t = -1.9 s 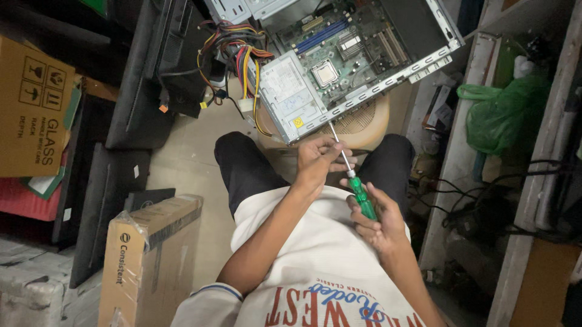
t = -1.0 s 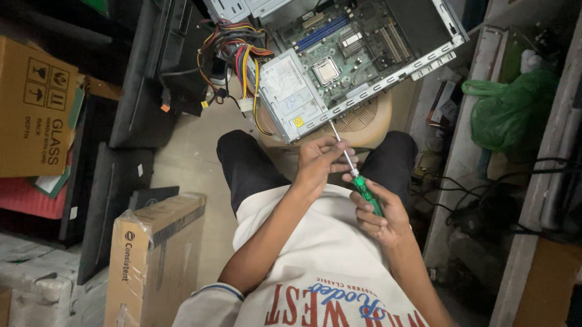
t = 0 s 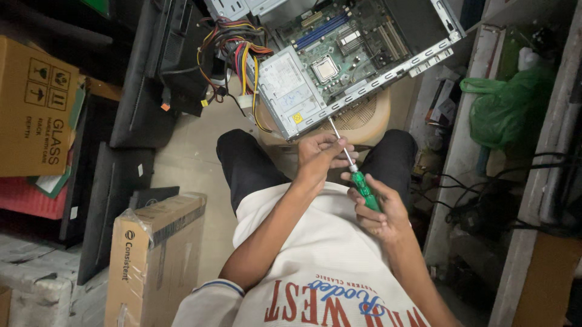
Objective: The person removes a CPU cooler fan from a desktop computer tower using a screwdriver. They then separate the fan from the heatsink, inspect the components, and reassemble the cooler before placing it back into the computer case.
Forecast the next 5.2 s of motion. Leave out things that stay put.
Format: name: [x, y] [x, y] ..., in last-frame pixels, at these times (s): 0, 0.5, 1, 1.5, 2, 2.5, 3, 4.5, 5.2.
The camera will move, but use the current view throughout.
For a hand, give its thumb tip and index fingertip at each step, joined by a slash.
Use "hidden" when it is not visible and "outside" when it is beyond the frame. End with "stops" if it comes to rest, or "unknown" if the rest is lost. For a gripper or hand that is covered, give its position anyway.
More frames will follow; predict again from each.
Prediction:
right hand: [372, 176]/[347, 178] [356, 180]/[356, 169] [362, 182]/[345, 178] [365, 177]/[342, 178] [358, 181]/[361, 163] [368, 178]/[346, 175] [369, 179]/[357, 172] [360, 183]/[363, 167] [363, 178]/[347, 173]

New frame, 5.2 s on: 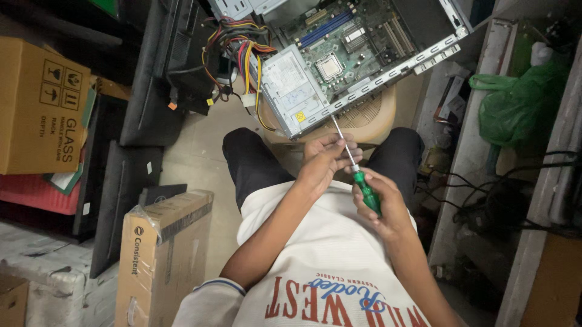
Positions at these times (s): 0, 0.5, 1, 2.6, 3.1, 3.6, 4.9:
green-handled screwdriver: [358, 175] [357, 174] [355, 175] [305, 192] [307, 189] [310, 192] [336, 184]
left hand: [343, 140]/[350, 138] [345, 140]/[346, 141] [343, 140]/[350, 137] [286, 163]/[293, 157] [288, 160]/[294, 155] [295, 161]/[301, 156] [299, 61]/[284, 45]
right hand: [367, 175]/[350, 170] [364, 178]/[359, 168] [339, 113]/[333, 121] unknown

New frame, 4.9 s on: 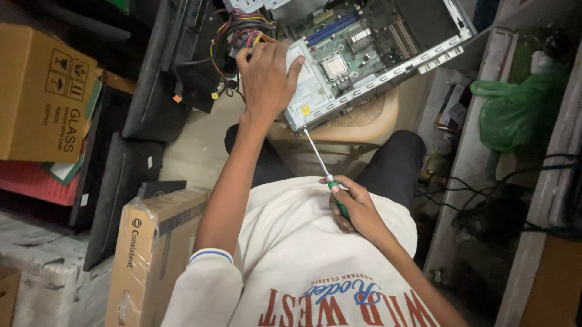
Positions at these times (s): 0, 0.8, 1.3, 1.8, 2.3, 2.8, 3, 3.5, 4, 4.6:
left hand: [301, 61]/[288, 44] [301, 56]/[288, 44] [295, 74]/[286, 57] [322, 147]/[317, 149] [315, 145]/[318, 148] [320, 156]/[319, 156] [318, 155]/[320, 156] [324, 157]/[322, 157] [316, 157]/[322, 157] [322, 158]/[321, 157]
right hand: [334, 187]/[320, 184] [343, 180]/[322, 170] [329, 189]/[328, 167] [328, 190]/[331, 179] [337, 189]/[320, 191] [327, 189]/[331, 185] [334, 189]/[321, 190] [324, 196]/[332, 190] [337, 194]/[321, 194] [332, 191]/[337, 184]

